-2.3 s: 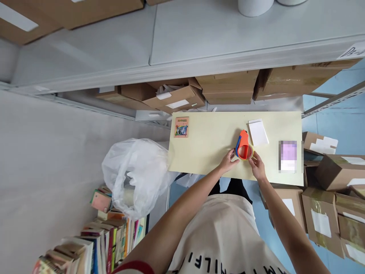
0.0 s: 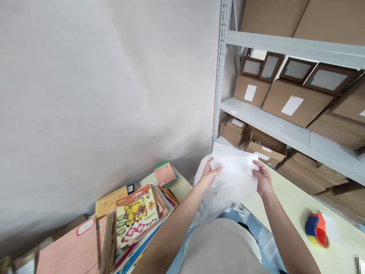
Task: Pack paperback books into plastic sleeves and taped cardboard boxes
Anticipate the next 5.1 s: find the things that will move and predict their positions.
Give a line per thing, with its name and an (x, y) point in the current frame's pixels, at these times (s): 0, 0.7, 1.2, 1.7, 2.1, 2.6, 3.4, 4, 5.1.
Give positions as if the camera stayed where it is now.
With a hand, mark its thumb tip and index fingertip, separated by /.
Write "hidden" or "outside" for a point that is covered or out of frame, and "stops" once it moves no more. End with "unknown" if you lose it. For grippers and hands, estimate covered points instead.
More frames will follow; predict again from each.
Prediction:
small orange paperback book: (259, 171) (259, 171) (259, 171) (259, 171) (259, 171) (259, 171) (259, 171) (260, 171) (287, 218)
translucent white wrapping sleeve: (234, 174) (248, 159) (267, 189) (276, 201) (273, 201) (263, 204) (266, 201) (265, 205) (265, 205)
left hand: (221, 165)/(215, 156) (247, 194)/(250, 183) (262, 182)/(262, 183) (254, 170)/(253, 173) (268, 174)/(264, 165) (264, 208)/(262, 190) (264, 194)/(256, 179) (256, 173)/(256, 172) (277, 219)/(279, 215)
right hand: (252, 169)/(252, 162) (248, 175)/(245, 171) (280, 187)/(270, 192) (310, 215)/(311, 216) (297, 223)/(297, 220) (285, 220)/(287, 210) (276, 209)/(279, 199) unknown

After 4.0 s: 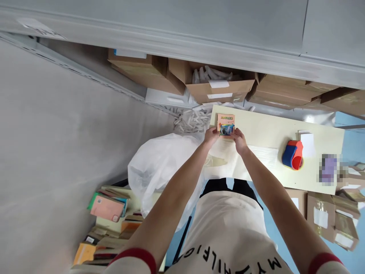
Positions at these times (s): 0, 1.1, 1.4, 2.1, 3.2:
small orange paperback book: (226, 126) (264, 161) (265, 162) (267, 166) (260, 161)
translucent white wrapping sleeve: (240, 161) (240, 161) (241, 158) (240, 159) (249, 158)
left hand: (220, 132)/(220, 130) (254, 167)/(255, 161) (255, 170)/(257, 160) (256, 172)/(261, 164) (256, 168)/(253, 166)

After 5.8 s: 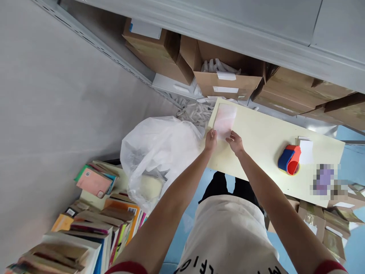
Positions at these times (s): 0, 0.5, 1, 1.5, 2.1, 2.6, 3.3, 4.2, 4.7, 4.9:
left hand: (215, 131)/(216, 131) (222, 149)/(215, 142) (212, 192)/(210, 187) (170, 254)/(171, 240) outside outside outside unknown
right hand: (226, 139)/(228, 131) (231, 154)/(232, 144) (243, 183)/(241, 176) (195, 226)/(196, 212) outside outside outside unknown

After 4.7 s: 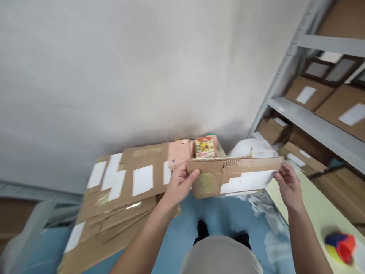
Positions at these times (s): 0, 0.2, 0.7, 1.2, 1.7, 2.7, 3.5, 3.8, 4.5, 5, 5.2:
orange and blue tape dispenser: (340, 247) (340, 247) (340, 247) (340, 247) (340, 247) (340, 247) (340, 247) (340, 247) (340, 247) (340, 238) (359, 240)
small cardboard box with white labels: (234, 176) (277, 184) (322, 205) (319, 196) (314, 199) (315, 200) (308, 205) (312, 207) (315, 204) (309, 198) (311, 206)
left hand: (199, 169)/(202, 164) (255, 168)/(251, 161) (315, 181)/(309, 183) (306, 180)/(311, 177) (303, 182)/(302, 179) (302, 186)/(301, 186) (291, 191)/(291, 184) (296, 192)/(297, 185) (310, 206)/(316, 198) (309, 204)/(314, 194) (308, 208)/(318, 202)
right hand: (275, 173)/(278, 165) (318, 197)/(318, 197) (360, 225)/(359, 226) (344, 215)/(339, 216) (340, 216)/(334, 218) (332, 223)/(323, 221) (329, 217)/(336, 215) (332, 216)/(329, 218) (330, 214)/(330, 212) (335, 233)/(344, 234) outside

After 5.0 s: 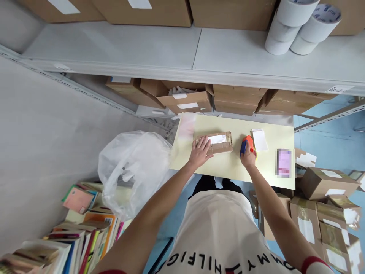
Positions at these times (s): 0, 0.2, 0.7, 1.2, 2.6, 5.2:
orange and blue tape dispenser: (248, 146) (251, 144) (226, 151) (221, 153) (245, 157) (252, 166)
small cardboard box with white labels: (214, 143) (218, 150) (216, 159) (214, 160) (214, 154) (209, 156)
left hand: (213, 154)/(211, 140) (213, 160)/(216, 147) (213, 159)/(214, 150) (203, 148)/(204, 153) (206, 164)/(210, 142) (186, 154)/(199, 149)
right hand: (241, 152)/(248, 142) (255, 154)/(256, 143) (229, 142)/(232, 149) (225, 147)/(228, 150) (247, 155)/(252, 157) (223, 170)/(228, 159)

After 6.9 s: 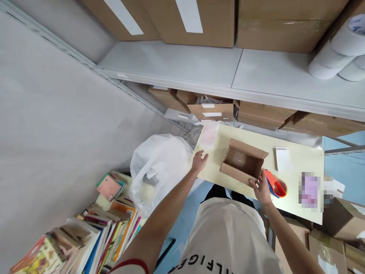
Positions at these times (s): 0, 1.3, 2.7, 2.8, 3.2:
translucent white wrapping sleeve: (209, 134) (245, 150) hidden hidden hidden
left hand: (208, 154)/(205, 150) (227, 146)/(233, 142) (224, 155)/(224, 151) (222, 156)/(224, 152) (230, 166)/(233, 152)

